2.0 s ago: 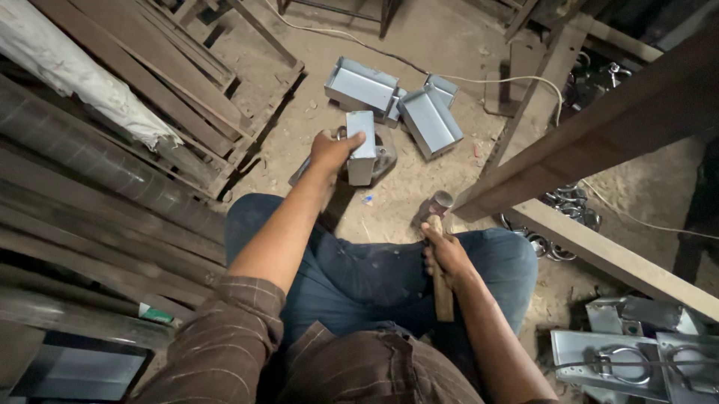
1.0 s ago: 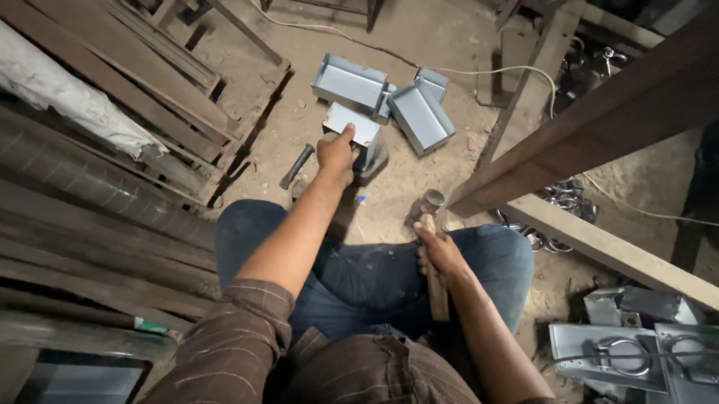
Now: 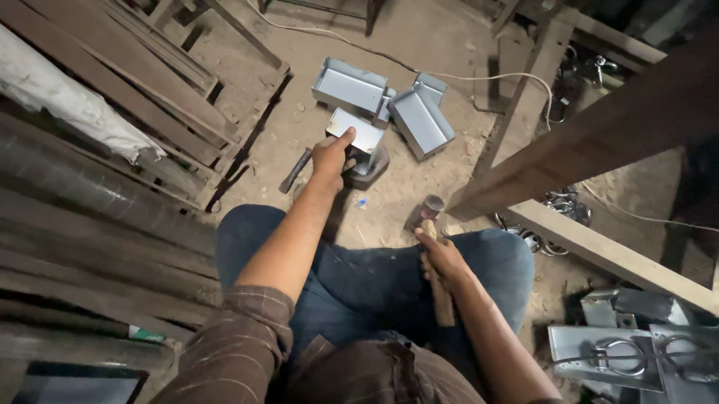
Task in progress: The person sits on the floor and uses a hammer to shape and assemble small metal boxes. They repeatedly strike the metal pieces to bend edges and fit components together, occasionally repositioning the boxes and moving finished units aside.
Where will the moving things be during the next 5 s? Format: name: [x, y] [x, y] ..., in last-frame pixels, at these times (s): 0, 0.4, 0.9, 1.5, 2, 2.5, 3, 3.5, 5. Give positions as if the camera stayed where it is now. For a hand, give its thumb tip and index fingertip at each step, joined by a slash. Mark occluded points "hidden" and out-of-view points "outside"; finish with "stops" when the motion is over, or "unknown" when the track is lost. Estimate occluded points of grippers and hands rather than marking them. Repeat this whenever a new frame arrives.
grey sheet-metal box: [355, 137] [352, 135] [352, 140] [352, 139] [352, 138] [348, 144] [349, 139] [348, 137] [374, 157]
wooden-handled hammer: [434, 249] [428, 246] [428, 247] [504, 139] [428, 141] [391, 180] [395, 164] [420, 244] [418, 246]
left hand: [353, 131]/[353, 135] [349, 132]/[348, 133] [351, 135]/[348, 132] [353, 135]/[349, 136] [352, 133]/[348, 133] [351, 134]/[344, 133] [350, 135]/[347, 132] [344, 131]/[346, 131] [328, 127]/[345, 129]
right hand: [418, 231]/[422, 247] [412, 228]/[418, 249] [416, 224]/[417, 246] [496, 154]/[474, 142] [423, 138]/[418, 149] [384, 157]/[383, 178] [379, 147]/[389, 168] [404, 226]/[410, 244] [401, 233]/[411, 259]

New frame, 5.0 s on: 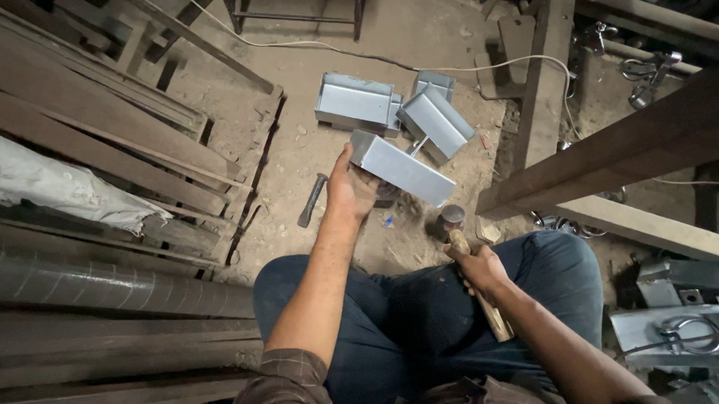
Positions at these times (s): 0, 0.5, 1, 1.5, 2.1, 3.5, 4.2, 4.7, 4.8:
grey sheet-metal box: [400, 168] [400, 169] [383, 163] [381, 159] [380, 160] [379, 157] stops
wooden-handled hammer: [467, 258] [468, 260] [477, 230] [568, 130] [493, 138] [476, 156] [446, 190] [451, 197] [440, 204]
left hand: [346, 146]/[362, 142] [347, 148]/[363, 142] [377, 152]/[371, 178] [377, 152]/[373, 173] [378, 152]/[371, 175] [377, 149]/[375, 163] stops
right hand: [446, 246]/[462, 273] [448, 249]/[462, 273] [464, 213]/[463, 237] [552, 136]/[535, 154] [481, 134]/[477, 162] [468, 146]/[466, 168] [432, 175]/[443, 196] [430, 189]/[443, 203] [422, 193]/[440, 199]

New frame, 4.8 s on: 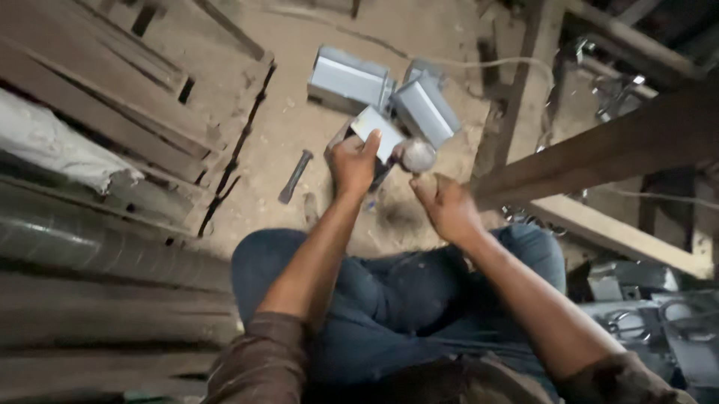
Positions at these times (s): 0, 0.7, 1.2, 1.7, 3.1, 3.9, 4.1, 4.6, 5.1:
grey sheet-metal box: [375, 138] [382, 147] [364, 132] [372, 155] [373, 143] [356, 133] [355, 134] [356, 125] [354, 124]
wooden-handled hammer: [431, 193] [462, 201] [464, 255] [463, 259] [478, 254] [464, 176] [423, 193] [421, 184] [428, 191]
left hand: [377, 133]/[371, 150] [384, 136]/[373, 145] [380, 150]/[372, 141] [355, 138]/[352, 152] [374, 148]/[372, 136] [374, 177]/[366, 164] [368, 180]/[364, 164] [367, 179]/[365, 166] [372, 176]/[367, 160]
right hand: [416, 180]/[432, 188] [445, 179]/[449, 200] [447, 235]/[450, 253] [444, 239]/[449, 260] [465, 234]/[466, 262] [455, 178]/[450, 197] [410, 177]/[418, 187] [407, 172]/[414, 185] [418, 179]/[420, 202]

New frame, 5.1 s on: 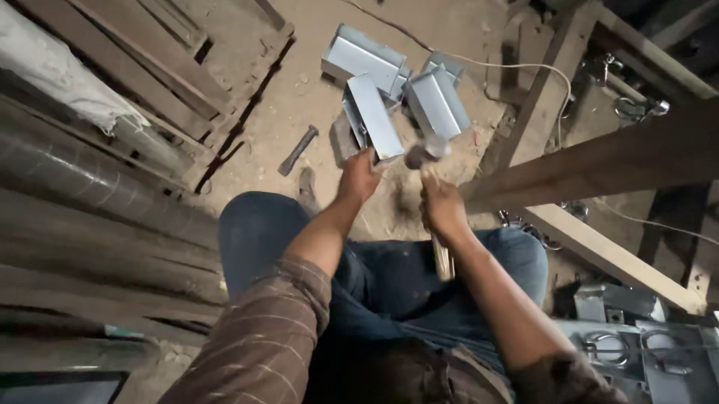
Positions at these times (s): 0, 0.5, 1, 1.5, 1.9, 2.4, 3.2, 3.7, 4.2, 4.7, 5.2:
grey sheet-metal box: [372, 118] [370, 128] [374, 124] [365, 146] [367, 148] [371, 151] [367, 151] [367, 149] [359, 149] [394, 135] [388, 133]
wooden-handled hammer: [434, 194] [449, 258] [445, 257] [446, 254] [447, 258] [445, 253] [423, 197] [426, 199] [449, 249] stops
left hand: [382, 172]/[379, 155] [383, 152]/[367, 141] [389, 144]/[356, 108] [344, 156]/[370, 123] [355, 163]/[369, 129] [373, 171]/[375, 135] [379, 173]/[376, 131] [378, 172]/[377, 135] [372, 167]/[375, 134] [404, 161]/[390, 152] [397, 168]/[386, 166]
right hand: [425, 180]/[424, 204] [434, 239]/[436, 251] [431, 237]/[432, 252] [431, 236]/[433, 252] [433, 237]/[434, 252] [433, 234]/[432, 248] [415, 181]/[423, 188] [421, 182]/[423, 196] [438, 229]/[438, 244] [439, 235]/[442, 252] [446, 228]/[444, 249]

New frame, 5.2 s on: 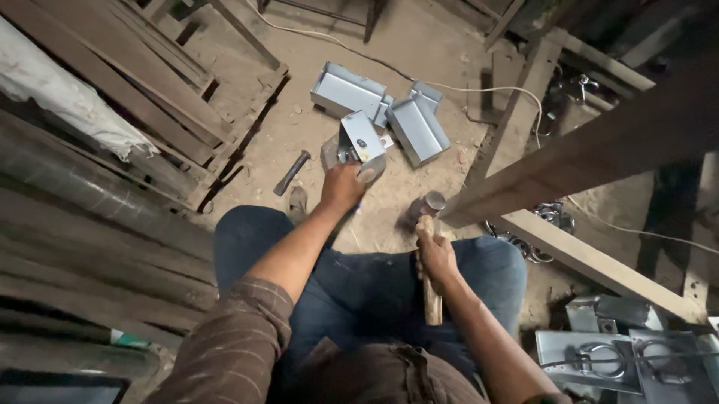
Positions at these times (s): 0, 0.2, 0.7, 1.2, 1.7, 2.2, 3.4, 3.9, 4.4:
wooden-handled hammer: [428, 246] [444, 207] [412, 173] [396, 180] [409, 186] [428, 255] [412, 195] [404, 191] [437, 260]
left hand: [371, 170]/[362, 170] [370, 170]/[365, 165] [369, 171]/[364, 165] [366, 173]/[365, 168] [370, 171]/[363, 169] [367, 161]/[361, 160] [372, 173]/[370, 170] [373, 172]/[372, 170] [377, 161]/[377, 157]
right hand: [419, 224]/[419, 244] [439, 190]/[434, 211] [395, 159]/[400, 178] [380, 170]/[391, 188] [394, 171]/[406, 183] [413, 240]/[421, 257] [398, 181]/[411, 197] [386, 173]/[401, 183] [426, 236]/[424, 259]

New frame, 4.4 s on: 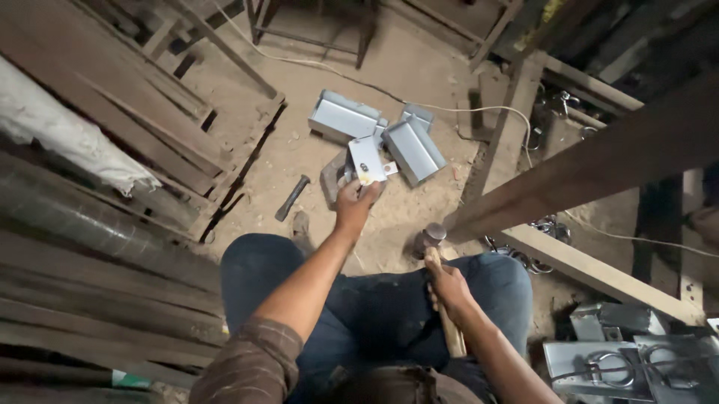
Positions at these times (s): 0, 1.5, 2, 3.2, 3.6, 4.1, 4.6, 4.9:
grey sheet-metal box: [366, 162] [368, 188] [376, 161] [358, 166] stops
wooden-handled hammer: [439, 277] [441, 244] [448, 272] [411, 219] [412, 211] [414, 218] [410, 223] [402, 222]
left hand: [375, 184]/[375, 180] [374, 180]/[366, 167] [378, 156]/[375, 149] [367, 217]/[368, 205] [367, 216]/[369, 200] [368, 216]/[366, 205] stops
right hand: [428, 255]/[427, 277] [433, 219]/[429, 242] [440, 253]/[437, 271] [402, 206]/[412, 208] [401, 199]/[407, 216] [402, 203]/[407, 208] [395, 201]/[403, 209] [389, 214]/[398, 223]

